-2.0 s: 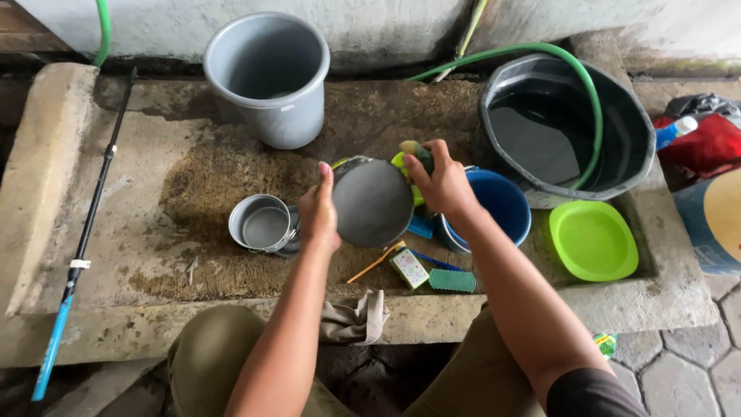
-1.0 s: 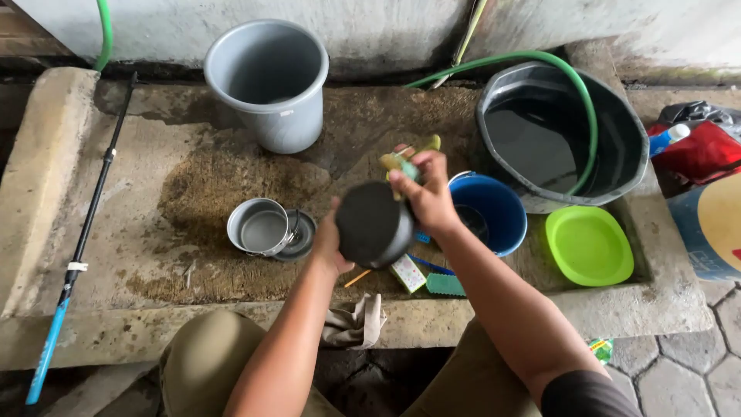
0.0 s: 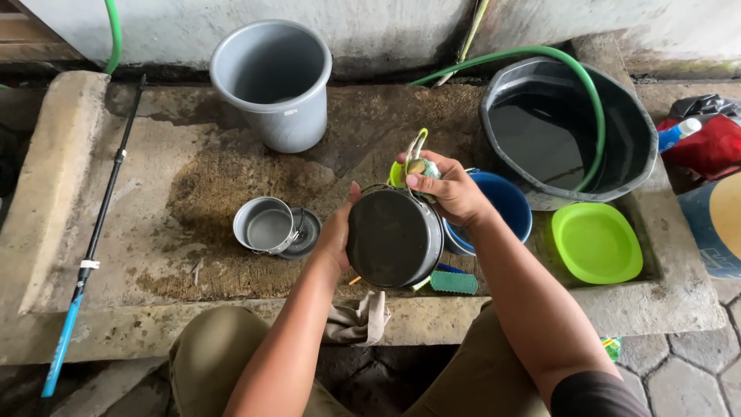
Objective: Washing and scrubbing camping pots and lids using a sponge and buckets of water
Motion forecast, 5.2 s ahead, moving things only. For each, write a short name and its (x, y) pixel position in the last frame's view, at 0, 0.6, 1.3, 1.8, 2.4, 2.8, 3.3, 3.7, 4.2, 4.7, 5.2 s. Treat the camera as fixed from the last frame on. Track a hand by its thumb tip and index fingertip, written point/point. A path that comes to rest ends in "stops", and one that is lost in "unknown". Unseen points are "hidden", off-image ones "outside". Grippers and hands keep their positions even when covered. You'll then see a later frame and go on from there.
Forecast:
grey camping pan with lime handles: (394, 236) (368, 211) (366, 189) (386, 178) (368, 215) (357, 185) (387, 196) (380, 203) (367, 202) (374, 195) (377, 209)
yellow and green sponge: (421, 169) (410, 170) (417, 187) (430, 162) (373, 192) (363, 201) (356, 203) (417, 179) (372, 209) (380, 206) (367, 234)
left hand: (362, 170)/(378, 212) (318, 160)/(345, 182) (312, 162)/(339, 182) (334, 165)/(331, 185) (345, 179)/(360, 197) (322, 182)/(346, 185) (343, 192)/(361, 202) (327, 186)/(346, 195) (352, 181)/(359, 187) (346, 181)/(350, 178) (340, 193)/(348, 195)
right hand: (402, 179)/(400, 158) (405, 179)/(402, 175) (401, 178)/(411, 177) (414, 160)/(418, 154) (373, 189)/(368, 191) (367, 207)/(369, 187) (363, 205)/(369, 183) (412, 159)/(404, 171) (355, 213)/(368, 223) (385, 212)/(384, 195) (378, 240)/(373, 236)

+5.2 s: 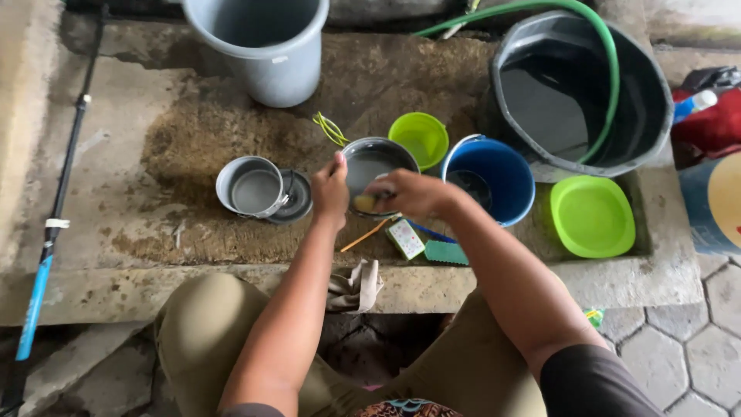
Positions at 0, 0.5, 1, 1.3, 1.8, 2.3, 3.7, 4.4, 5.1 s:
grey camping pan with lime handles: (377, 174) (366, 194) (357, 214) stops
yellow and green sponge: (368, 202) (474, 146) (471, 190) (471, 178) (470, 142) (417, 169) (360, 147) (390, 140) (395, 143)
round grey pot lid: (292, 197) (292, 197) (292, 197) (292, 197) (292, 197) (292, 197) (361, 124) (374, 176) (374, 176)
grey camping pot with wire handles: (250, 186) (250, 186) (250, 186) (250, 186) (275, 157) (201, 195) (209, 206) stops
left hand: (339, 155)/(347, 157) (341, 185)/(337, 194) (333, 200)/(329, 192) (280, 196)/(276, 190) (273, 151)/(270, 155) (231, 201)/(232, 205) (324, 131)/(327, 128) (341, 147)/(353, 160) (344, 148)/(358, 164)
right hand: (380, 208)/(374, 204) (473, 135)/(474, 130) (480, 199)/(482, 189) (470, 194)/(478, 194) (470, 135)/(460, 119) (416, 166)/(410, 145) (361, 157)/(370, 123) (376, 144)/(395, 133) (360, 172)/(361, 146)

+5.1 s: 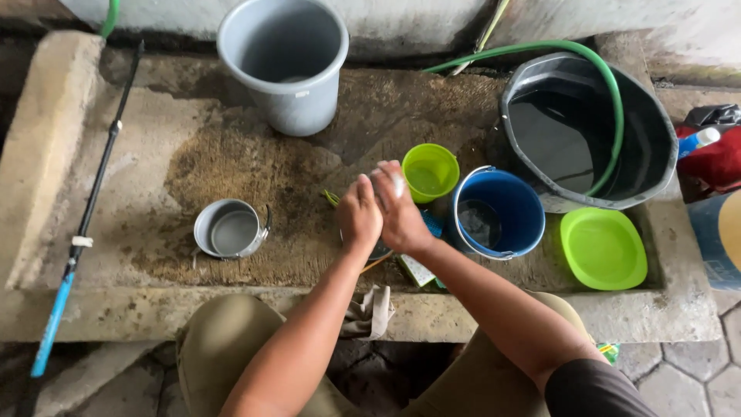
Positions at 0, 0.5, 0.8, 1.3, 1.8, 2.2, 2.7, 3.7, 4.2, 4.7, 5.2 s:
yellow and green sponge: (407, 173) (411, 175) hidden hidden hidden (443, 165) (411, 169) (410, 175) (421, 174) (386, 192) (408, 184)
round grey pot lid: (387, 204) (387, 203) (369, 190) (362, 178) (413, 198) (417, 189) (400, 203) (408, 213) (392, 199) (372, 182) (399, 193)
left hand: (361, 177)/(372, 192) (354, 172)/(367, 184) (332, 175)/(347, 182) (325, 166)/(340, 174) (405, 235)/(413, 184) (427, 204)/(426, 193) (372, 170)/(406, 198) (415, 213)/(407, 202) (381, 157)/(389, 166) (344, 159)/(355, 167) (376, 161)/(393, 183)
right hand: (374, 200)/(376, 175) (404, 182)/(409, 164) (363, 220)/(360, 202) (372, 222)/(366, 204) (430, 150)/(434, 160) (462, 156)/(452, 160) (414, 165)/(422, 147) (402, 174)/(405, 159) (420, 156)/(427, 167) (381, 198)/(388, 182) (411, 170)/(396, 170)

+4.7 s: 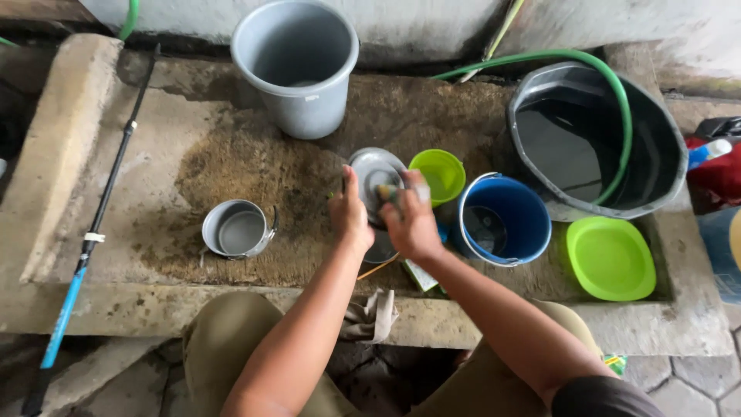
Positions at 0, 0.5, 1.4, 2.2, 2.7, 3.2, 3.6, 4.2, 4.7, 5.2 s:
yellow and green sponge: (391, 193) (413, 186) (416, 167) (368, 214) (395, 273) stops
round grey pot lid: (377, 183) (404, 194) (401, 202) (368, 186) (345, 200) (343, 206) (349, 207) (367, 188) (307, 195) (314, 201)
small lime green bucket: (437, 176) (437, 176) (437, 176) (437, 176) (426, 171) (379, 170) (377, 164) (380, 146) (386, 165) (594, 106)
left hand: (350, 160)/(361, 169) (381, 163)/(397, 185) (387, 160)/(401, 178) (336, 167)/(342, 174) (348, 202)/(344, 191) (361, 225)/(365, 204) (368, 211)/(365, 207) (367, 193)/(354, 183) (308, 202)/(288, 215) (346, 243)/(352, 229)
right hand: (385, 200)/(393, 183) (416, 172)/(401, 172) (405, 174)/(418, 156) (365, 228)/(365, 207) (435, 182)/(440, 198) (417, 188)/(419, 155) (418, 178)/(416, 144) (422, 168)/(421, 130) (425, 186)/(409, 151) (611, 134)/(640, 117)

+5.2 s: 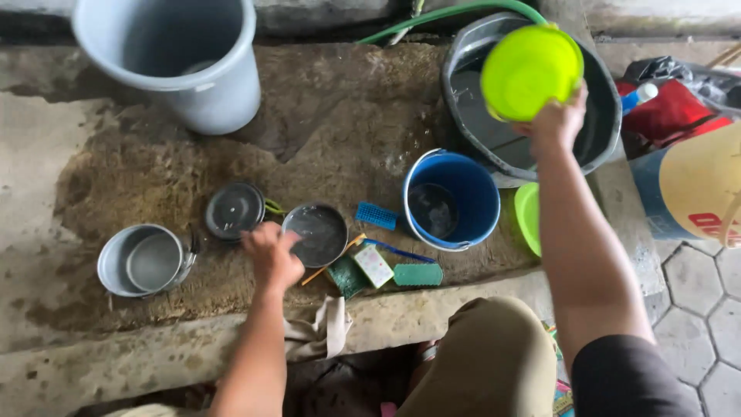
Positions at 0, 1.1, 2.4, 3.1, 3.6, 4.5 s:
grey camping pan with lime handles: (315, 234) (327, 180) (293, 218) stops
grey camping pot with wire handles: (142, 261) (142, 261) (142, 261) (265, 189) (292, 185) (302, 188)
small lime green bucket: (531, 74) (421, 97) (353, 162) (337, 162) (359, 131) (330, 131)
left hand: (286, 258)/(290, 242) (321, 187)/(309, 168) (226, 244)/(199, 235) (298, 214)/(296, 201) (297, 163)/(286, 171) (345, 202)/(344, 202)
right hand: (552, 101)/(579, 79) (446, 119)/(474, 87) (381, 169)/(390, 141) (370, 177)/(357, 138) (391, 157)/(382, 110) (378, 150)/(352, 111)

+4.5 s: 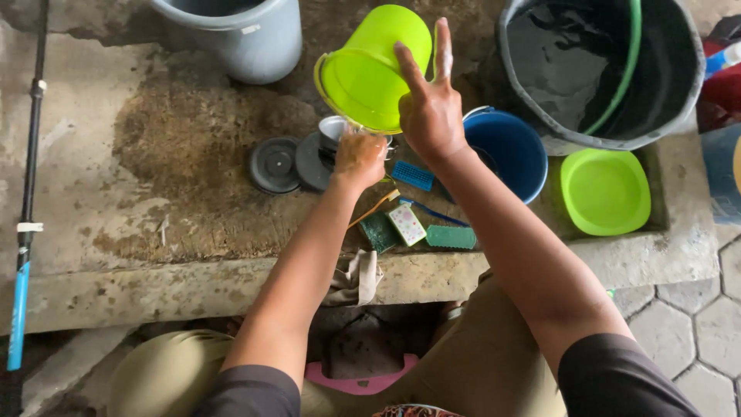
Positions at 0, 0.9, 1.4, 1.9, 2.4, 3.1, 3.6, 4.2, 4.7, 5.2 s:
yellow and green sponge: (379, 232) (379, 232) (379, 232) (379, 232) (379, 232) (379, 232) (379, 232) (369, 235) (379, 161) (380, 134)
grey camping pot with wire handles: (339, 136) (338, 117) (195, 156) (183, 189) stops
small lime green bucket: (374, 72) (415, 58) (399, 118) (396, 115) (396, 115) (396, 115) (396, 115) (396, 115) (396, 115) hidden
lime green plastic plate: (606, 191) (606, 191) (606, 191) (606, 191) (608, 188) (585, 177) (256, 104) (263, 113) (291, 124) (384, 179)
left hand: (380, 154)/(380, 153) (311, 107)/(313, 107) (219, 189)/(213, 174) (197, 214)/(195, 212) (255, 174)/(257, 158) (373, 145)/(385, 167) (252, 107)/(238, 93) (248, 101)/(239, 93) (259, 132)/(281, 143) (331, 174)/(354, 188)
right hand: (421, 95)/(399, 48) (447, 90)/(455, 38) (405, 139)/(414, 128) (523, 104)/(526, 120) (591, 213)/(620, 220) (628, 206)/(622, 207) (393, 162)/(387, 146) (384, 234)/(379, 211) (365, 179)/(369, 157) (355, 142)/(377, 134)

